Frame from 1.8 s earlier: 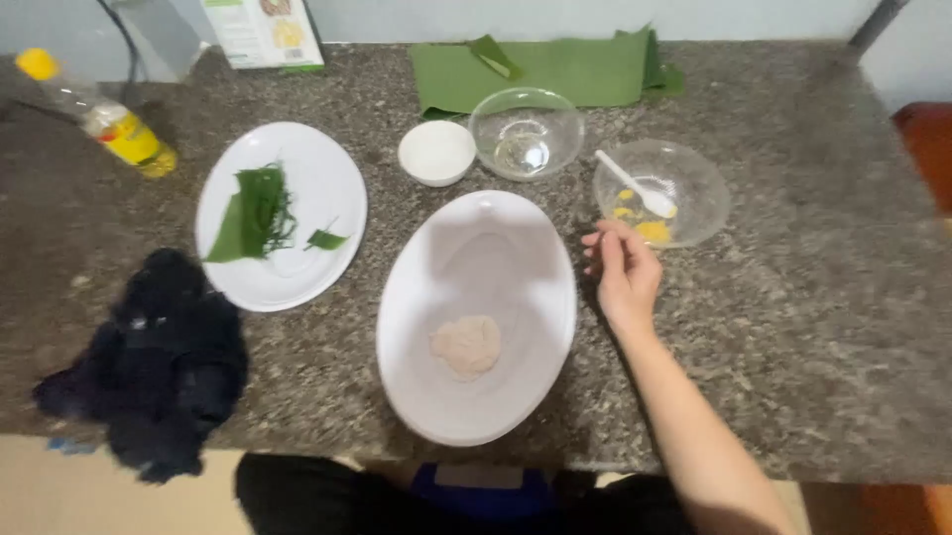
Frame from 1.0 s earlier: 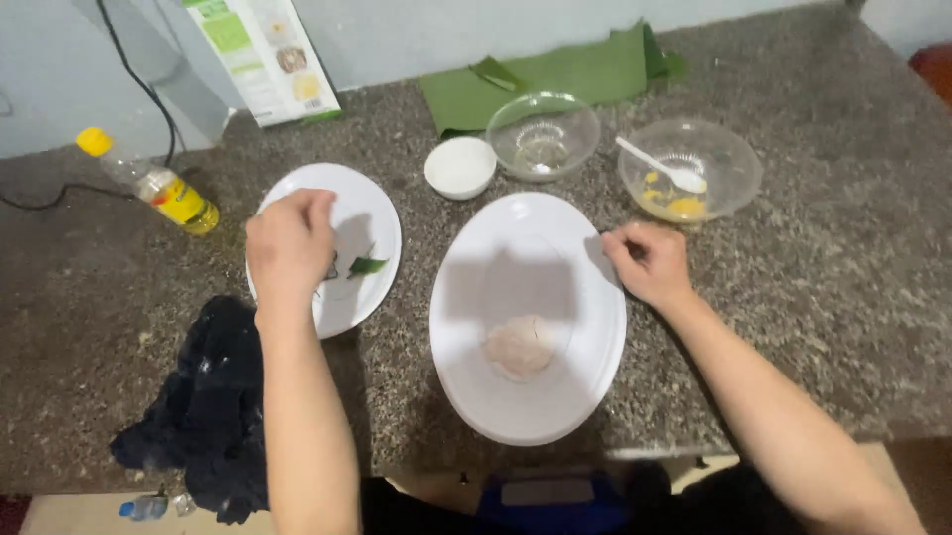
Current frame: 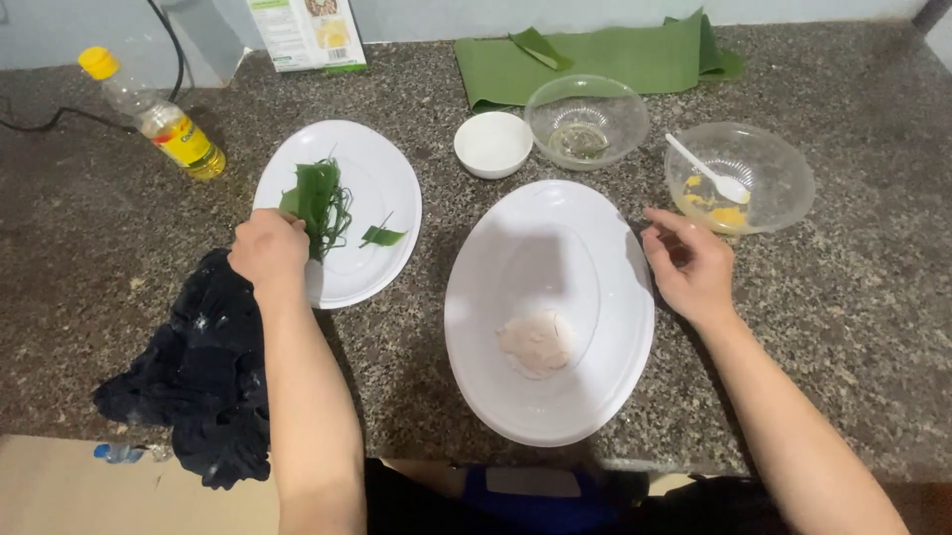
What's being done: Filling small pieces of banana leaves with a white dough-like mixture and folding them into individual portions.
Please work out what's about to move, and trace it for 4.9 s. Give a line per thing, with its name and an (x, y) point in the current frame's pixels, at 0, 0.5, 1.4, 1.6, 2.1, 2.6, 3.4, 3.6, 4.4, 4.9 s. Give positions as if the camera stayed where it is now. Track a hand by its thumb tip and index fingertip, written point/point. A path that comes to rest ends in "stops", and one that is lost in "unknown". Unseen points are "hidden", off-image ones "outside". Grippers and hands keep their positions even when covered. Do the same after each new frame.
banana leaf strip: (292, 205) (269, 175) (603, 239) (610, 230) (617, 228) (606, 241) (593, 237) (593, 230) (572, 238) (575, 237)
small piece of white dough: hidden hidden hidden hidden hidden hidden hidden (528, 318) (559, 267) (558, 255)
left hand: (295, 220)/(286, 225) (274, 204)/(261, 196) (513, 362)/(543, 306) (516, 364)/(544, 314) (508, 345)/(530, 311) (522, 359)/(537, 313) (533, 336)/(538, 320) (532, 348)/(540, 317) (561, 270)/(559, 255) (560, 261)/(556, 244)
right hand: (652, 236)/(648, 212) (646, 235)/(645, 212) (599, 249)/(589, 256) (610, 241)/(601, 262) (613, 231)/(598, 256) (606, 240)/(592, 261) (596, 228)/(582, 245) (596, 226)/(581, 239) (570, 241)/(550, 256) (566, 244)/(541, 262)

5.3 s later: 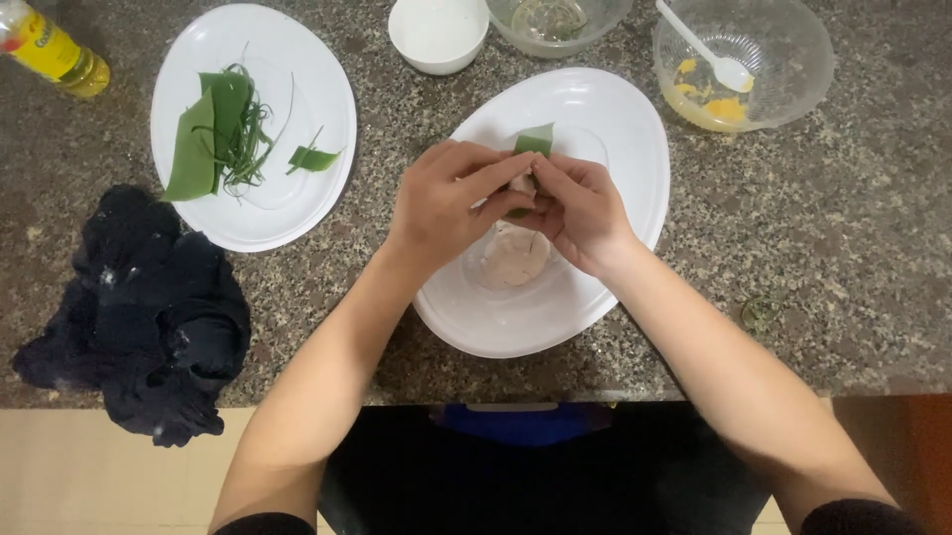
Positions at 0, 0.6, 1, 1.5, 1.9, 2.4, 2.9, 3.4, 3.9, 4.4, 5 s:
banana leaf strip: (531, 149) (533, 155) (532, 158) (519, 170) (529, 139) (531, 141) (542, 139) (521, 148) (513, 173) (533, 154) (525, 168)
small piece of white dough: (527, 180) (525, 183) (526, 175) (520, 183) (517, 185) (520, 177) (522, 181) (508, 173) (511, 187) (522, 183) (521, 173)
left hand: (537, 186)/(533, 157) (520, 180)/(524, 161) (523, 183)/(506, 157) (521, 181)/(497, 168) (512, 175)/(498, 171) (514, 185)/(503, 165) (524, 198)/(507, 165) (508, 200)/(501, 156) (509, 199)/(507, 168) (512, 203)/(516, 157) (498, 174)/(500, 127)
right hand: (539, 158)/(513, 175) (527, 166)/(501, 167) (511, 182)/(497, 176) (521, 199)/(509, 197) (511, 194)/(497, 193) (528, 173)/(506, 188) (534, 169)/(512, 186) (517, 189)/(495, 176) (512, 198)/(499, 192) (523, 179)/(510, 183) (519, 187)/(507, 188)

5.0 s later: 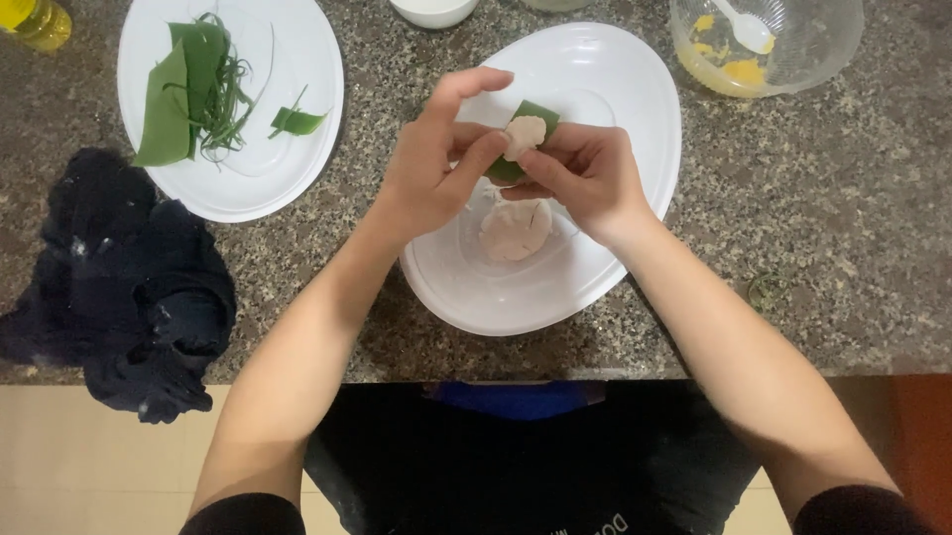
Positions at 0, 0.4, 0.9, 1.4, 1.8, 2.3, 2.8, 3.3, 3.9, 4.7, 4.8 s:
banana leaf strip: (528, 131) (519, 145) (515, 141) (497, 106) (490, 105) (511, 123) (509, 118) (503, 110) (493, 107) (481, 107) (481, 108)
small piece of white dough: (524, 137) (519, 140) (517, 141) (510, 156) (509, 165) (516, 156) (520, 165) (510, 163) (514, 158) stops
left hand: (498, 137)/(501, 83) (514, 143)/(496, 90) (510, 137)/(482, 110) (501, 128)/(478, 108) (509, 145)/(479, 124) (509, 152)/(481, 116) (512, 152)/(478, 138) (498, 140)/(466, 134) (506, 149)/(485, 137) (512, 164)/(509, 151) (512, 162)/(509, 150)
right hand: (521, 152)/(507, 154) (522, 145)/(515, 167) (517, 147)/(511, 169) (525, 146)/(511, 166) (524, 150)/(511, 171) (530, 144)/(516, 170) (523, 153)/(527, 188) (506, 170)/(508, 198) (522, 144)/(503, 185) (519, 153)/(512, 191) (520, 152)/(511, 190)

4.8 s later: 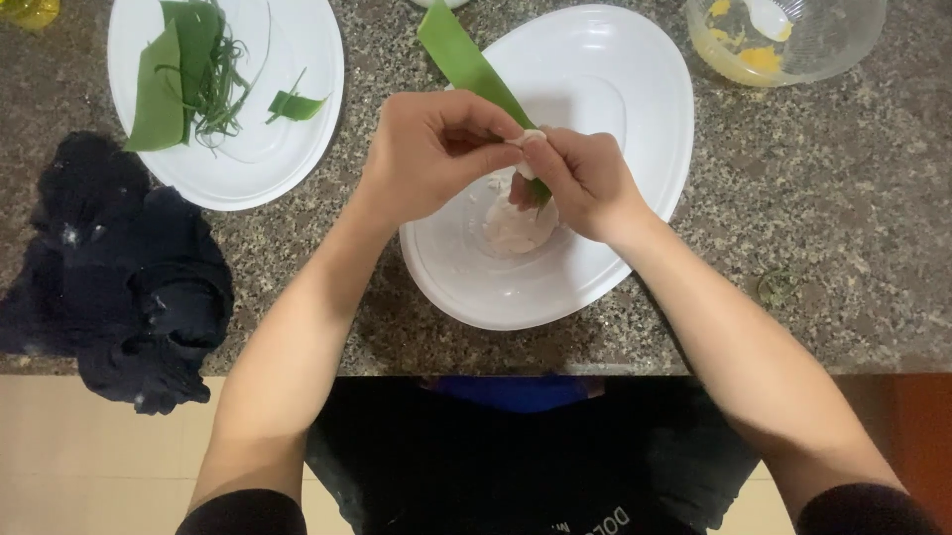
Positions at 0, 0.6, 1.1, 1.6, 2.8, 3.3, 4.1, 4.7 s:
banana leaf strip: (491, 92) (489, 92) (491, 91) (489, 85) (463, 100) (466, 105) (470, 107) (475, 104)
small piece of white dough: (530, 150) (529, 157) (525, 160) (526, 143) (531, 142) (521, 145) (528, 138) (532, 169)
left hand: (523, 150)/(520, 137) (512, 154)/(521, 134) (518, 150)/(526, 135) (512, 138)/(518, 120) (510, 126)/(500, 118) (501, 117)/(495, 106) (502, 116)/(499, 109) (506, 122)/(532, 123)
right hand: (530, 140)/(520, 179) (550, 121)/(511, 179) (535, 136)/(528, 179) (523, 139)/(518, 195) (521, 146)/(529, 204) (538, 141)/(520, 197) (525, 147)/(526, 209) (526, 144)/(520, 197)

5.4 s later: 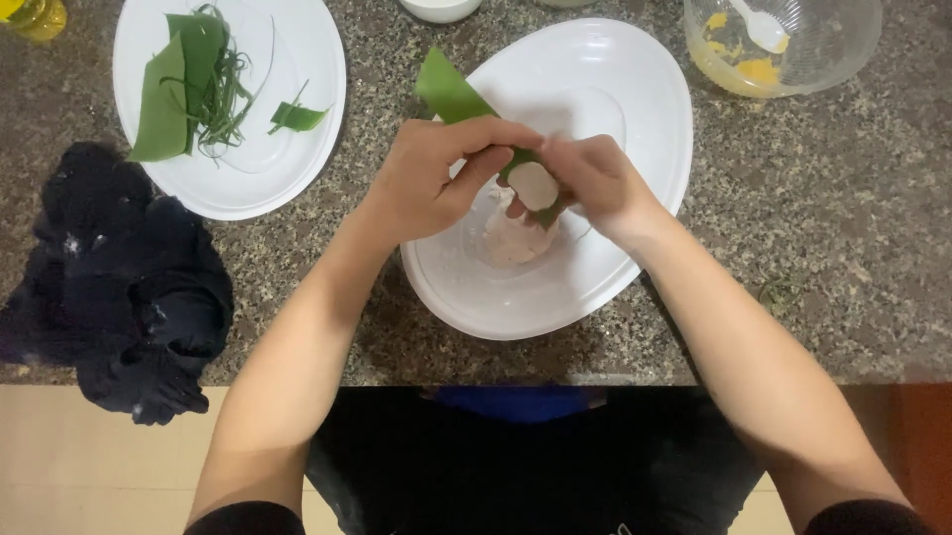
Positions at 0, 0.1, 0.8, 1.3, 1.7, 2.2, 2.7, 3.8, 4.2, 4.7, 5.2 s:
banana leaf strip: (485, 125) (493, 125) (566, 98) (546, 107) (546, 109) (538, 114) (536, 114) (522, 115) stops
small piece of white dough: (533, 184) (534, 193) (562, 144) (545, 155) (546, 154) (539, 161) (538, 160) (526, 165) (526, 171) (547, 169) (549, 171)
large white oval plate: (547, 180) (547, 180) (547, 180) (547, 180) (547, 180) (547, 180) (542, 174) (518, 208) stops
left hand: (500, 140)/(535, 139) (498, 141)/(536, 128) (457, 201)/(461, 208) (463, 204)/(476, 192) (458, 205)/(463, 214) (469, 209)/(474, 204) (460, 270)/(457, 250) (516, 289)/(498, 264) (525, 197)/(513, 171) (535, 236)/(537, 156) (537, 240)/(534, 166)
right hand: (540, 133)/(509, 202) (517, 155)/(507, 204) (596, 90)/(559, 104) (561, 114)/(547, 107) (559, 113)/(547, 109) (562, 109)/(541, 116) (568, 103)/(532, 113) (559, 103)/(521, 113) (557, 109)/(515, 117) (563, 113)/(527, 127) (563, 119)/(527, 128)

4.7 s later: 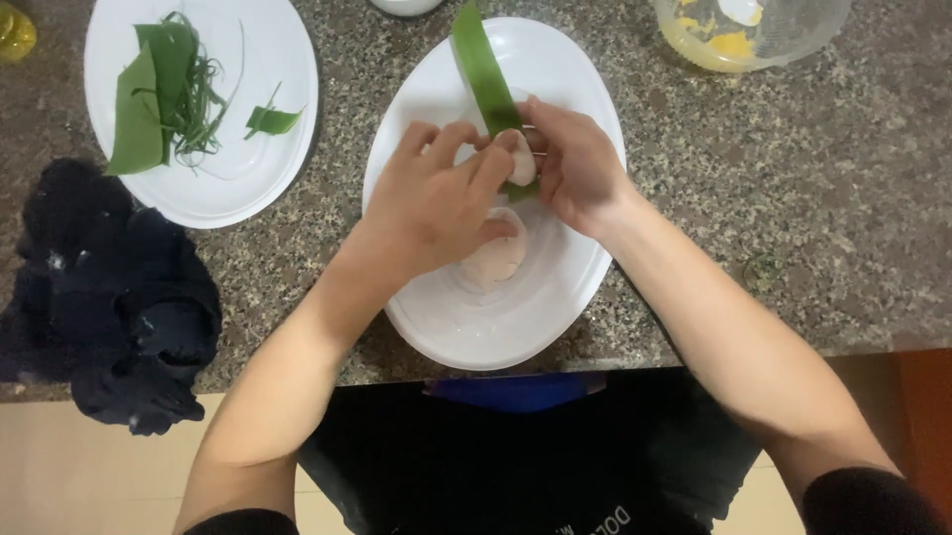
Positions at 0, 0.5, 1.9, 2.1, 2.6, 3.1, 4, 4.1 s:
banana leaf strip: (494, 97) (493, 104) (518, 85) (512, 84) (540, 119) (555, 188) stops
small piece of white dough: (519, 159) (522, 160) (526, 149) (529, 142) (547, 139) (557, 155) stops
white plastic spoon: (733, 6) (733, 6) (733, 6) (733, 6) (733, 6) outside (737, 16) (745, 21)
left hand: (514, 226)/(507, 147) (515, 230)/(505, 156) (527, 218)/(506, 111) (521, 221)/(510, 111) outside outside outside outside
right hand: (531, 101)/(496, 118) (531, 107)/(497, 119) (529, 110)/(509, 96) (535, 97)/(515, 112) (551, 79)/(535, 97) (558, 115)/(535, 78) (559, 126)/(543, 94) (560, 103)/(537, 89)

